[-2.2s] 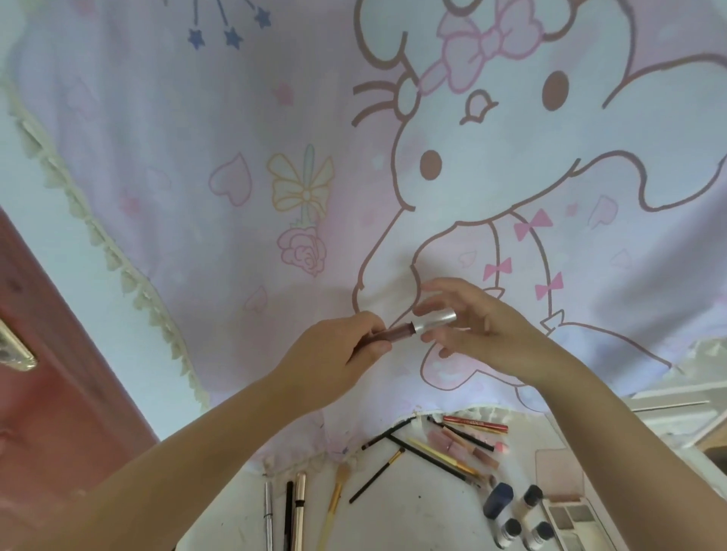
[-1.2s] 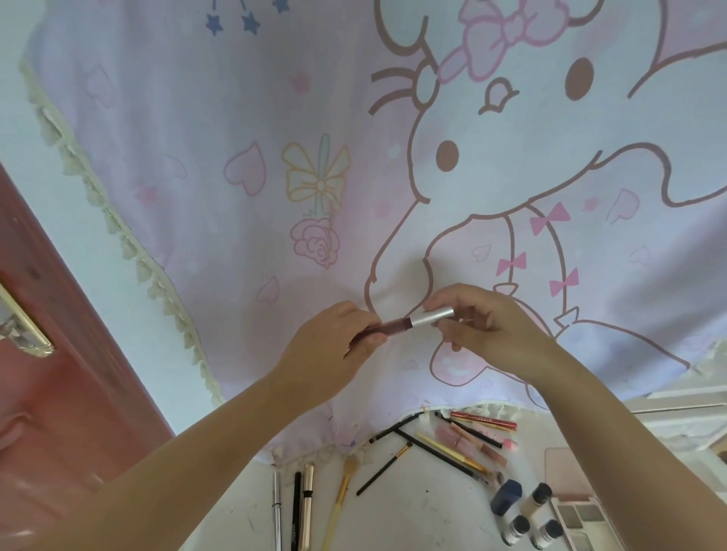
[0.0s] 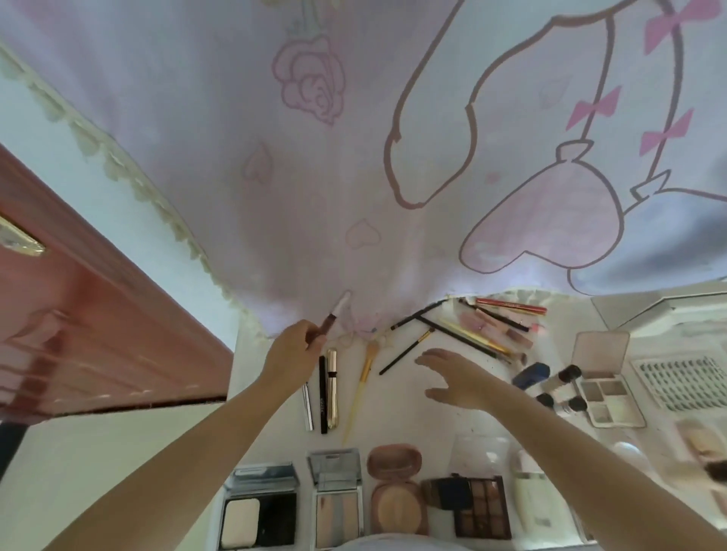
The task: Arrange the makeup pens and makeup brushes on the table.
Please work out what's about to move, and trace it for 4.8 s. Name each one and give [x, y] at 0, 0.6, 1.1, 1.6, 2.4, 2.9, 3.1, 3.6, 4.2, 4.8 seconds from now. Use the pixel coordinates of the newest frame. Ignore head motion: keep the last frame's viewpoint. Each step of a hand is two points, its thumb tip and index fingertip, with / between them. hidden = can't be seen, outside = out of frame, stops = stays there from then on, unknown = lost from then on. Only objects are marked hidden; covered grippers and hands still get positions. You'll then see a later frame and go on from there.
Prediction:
brown makeup tube with silver cap: [328, 322] [310, 395] [316, 400] hidden hidden hidden [310, 392] stops
small black brush with gold ferrule: [406, 352] [406, 352] [406, 352] [403, 352] [357, 392] stops
slim dark eyebrow pen: [416, 315] [416, 315] [416, 315] [416, 315] [419, 313] [456, 311] [436, 337] [436, 347] [550, 292] [446, 318]
left hand: [320, 329]/[319, 330] [313, 394]/[303, 384] [322, 380]/[307, 379] [340, 390]/[308, 360] [340, 391]/[316, 362] [367, 364]/[355, 339] [412, 354]/[411, 336] [402, 333]/[386, 344] [306, 307]/[297, 317] [387, 314]/[383, 313]
right hand: [422, 388]/[411, 353] [432, 413]/[414, 383] [430, 407]/[417, 384] [415, 362]/[402, 353] [412, 328]/[401, 317] [466, 308]/[459, 314] [466, 320]/[460, 325] [462, 341]/[457, 355] [583, 297]/[578, 318] [483, 313]/[480, 330]

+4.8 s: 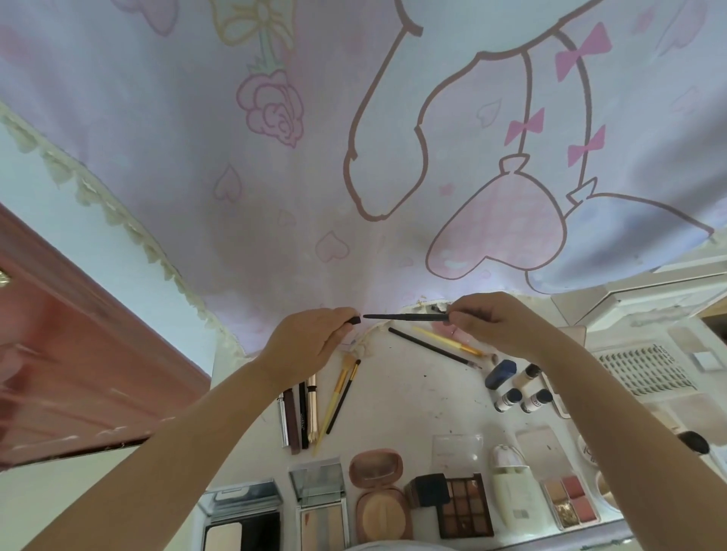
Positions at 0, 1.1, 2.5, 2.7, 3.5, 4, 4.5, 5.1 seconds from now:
slim dark eyebrow pen: [411, 317] [379, 407] [342, 402] stops
long black makeup pencil: [432, 347] [432, 347] [384, 354] [373, 343] [358, 336] [368, 360] [359, 390] [358, 400]
left hand: [356, 317]/[354, 318] [366, 367]/[378, 370] [370, 354]/[350, 356] [364, 340]/[334, 348] [347, 330]/[314, 348] [353, 368]/[351, 374] [364, 398]/[356, 402] [354, 405]/[353, 390]
right hand: [446, 311]/[443, 327] [379, 419]/[387, 427] [398, 355]/[411, 367] [397, 348]/[418, 359] [409, 334]/[403, 332] [402, 339]/[395, 339] [416, 344]/[411, 322] [459, 355]/[459, 336]

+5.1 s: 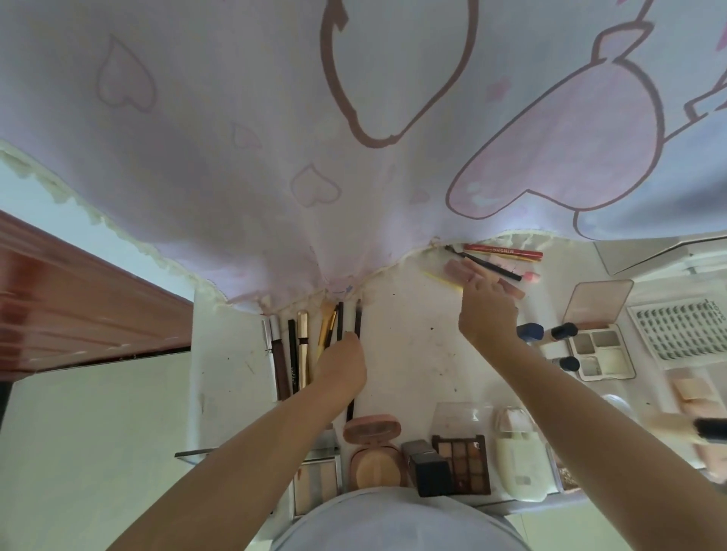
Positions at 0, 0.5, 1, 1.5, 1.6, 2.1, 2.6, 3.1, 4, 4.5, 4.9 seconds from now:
long black makeup pencil: [354, 361] [351, 367] [346, 411] stops
yellow makeup brush with gold ferrule: [445, 281] [445, 310] [365, 333] [362, 349] stops
chunky pink lip gloss tube: [461, 273] [461, 273] [461, 273] [461, 273] [464, 271] [413, 321] [403, 323] [449, 326] [462, 316] [455, 300] [441, 309]
left hand: [352, 358]/[351, 340] [354, 356]/[342, 353] [305, 338]/[309, 326] [344, 331]/[353, 314] [355, 325]/[364, 305] [407, 330]/[398, 311] [388, 264]/[401, 325] [464, 322]/[430, 315] [442, 311]/[434, 287] [416, 315]/[415, 281] [419, 310]/[403, 290]
right hand: [475, 308]/[476, 285] [445, 312]/[431, 304] [377, 338]/[353, 324] [483, 291]/[458, 251] [477, 292]/[465, 259] [428, 300]/[421, 310] [432, 264]/[437, 305] [462, 265]/[475, 308] [480, 274]/[496, 330] [472, 280]/[476, 314] [459, 297]/[455, 313]

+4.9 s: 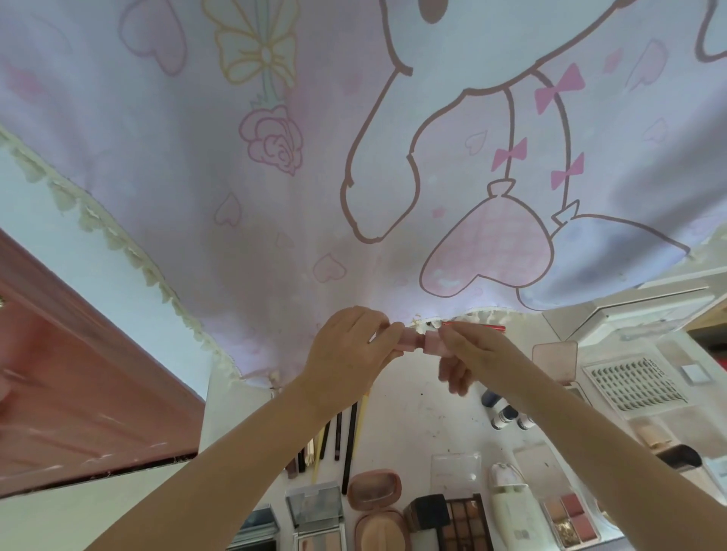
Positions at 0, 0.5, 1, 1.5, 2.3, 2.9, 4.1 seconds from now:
chunky pink lip gloss tube: [417, 341] [419, 350] [428, 380] [437, 414] [485, 369] stops
slim lip gloss with bright pink cap: [491, 343] [491, 343] [491, 343] [491, 343] [494, 341] [496, 339] [447, 326]
left hand: [402, 342]/[391, 333] [403, 362]/[390, 347] [420, 386]/[420, 366] [436, 427]/[416, 423] [404, 400]/[399, 392] [411, 420]/[398, 372] [418, 351]/[408, 346]
right hand: [428, 334]/[427, 344] [430, 350]/[429, 346] [432, 381]/[419, 360] [435, 427]/[423, 390] [489, 362]/[480, 364] [501, 339]/[501, 336] [459, 317]/[460, 328]

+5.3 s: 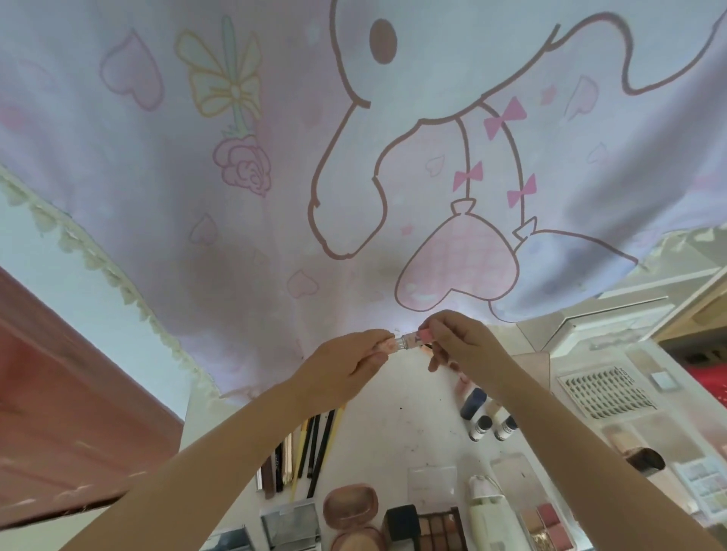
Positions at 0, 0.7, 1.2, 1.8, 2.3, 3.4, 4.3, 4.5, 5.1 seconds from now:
slim lip gloss with bright pink cap: [407, 341] [468, 381] [504, 359] [493, 369] [485, 376] stops
peach concealer tube with brown cap: [447, 364] [447, 364] [447, 364] [447, 364] [447, 364] hidden [371, 387] [377, 355] [382, 259]
black eyeliner pen: [444, 351] [444, 351] [444, 351] [444, 351] [444, 351] [393, 376] stops
left hand: [387, 348]/[393, 344] [461, 380]/[458, 382] [507, 359]/[492, 355] [491, 375]/[488, 370] [456, 334]/[444, 341] [356, 403]/[354, 396] [353, 404]/[346, 380] [369, 359]/[353, 364] [363, 264]/[354, 284]
right hand: [426, 323]/[420, 340] [524, 395]/[511, 401] [518, 456]/[510, 452] [520, 463]/[511, 453] [532, 398]/[524, 400] [402, 371]/[389, 372] [371, 382]/[373, 380] [376, 337]/[392, 355] [417, 248]/[406, 239]

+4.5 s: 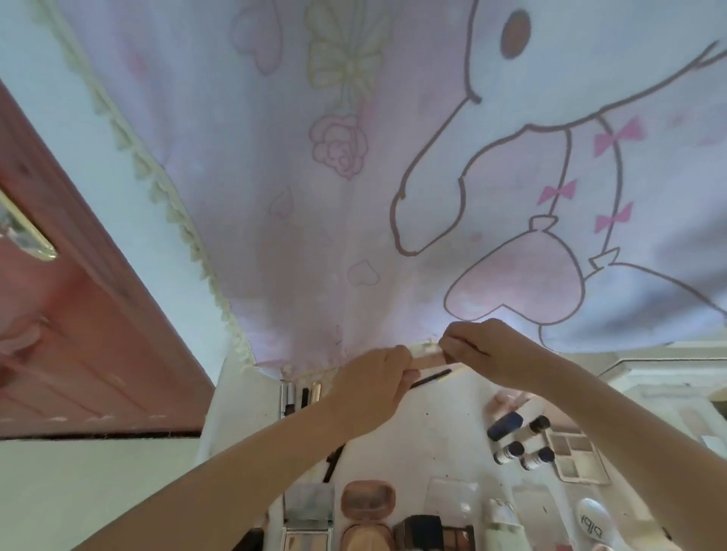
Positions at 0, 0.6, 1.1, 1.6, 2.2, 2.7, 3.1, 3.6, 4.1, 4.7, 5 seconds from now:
peach concealer tube with brown cap: [433, 359] [485, 268] [510, 228] [538, 219] [522, 215] [432, 334] [381, 417] [378, 399] [379, 416] stops
black eyeliner pen: [429, 378] [429, 378] [429, 378] [429, 378] [429, 378] [429, 378] [429, 378] [418, 366] [439, 334] [461, 322] [367, 300]
left hand: [422, 361]/[401, 361] [449, 266]/[432, 285] [453, 224]/[436, 261] [471, 230]/[456, 236] [458, 227]/[444, 246] [420, 354]/[411, 363] [376, 433]/[368, 441] [380, 419]/[371, 412] [420, 358]/[413, 345] [425, 323]/[406, 325] [352, 304]/[340, 316]
right hand: [433, 340]/[448, 362] [510, 260]/[504, 249] [528, 198]/[517, 203] [550, 195]/[535, 225] [534, 212]/[524, 206] [466, 312]/[457, 287] [449, 390]/[442, 385] [445, 371]/[437, 365] [454, 333]/[450, 336] [481, 321]/[476, 322] [572, 302]/[568, 305]

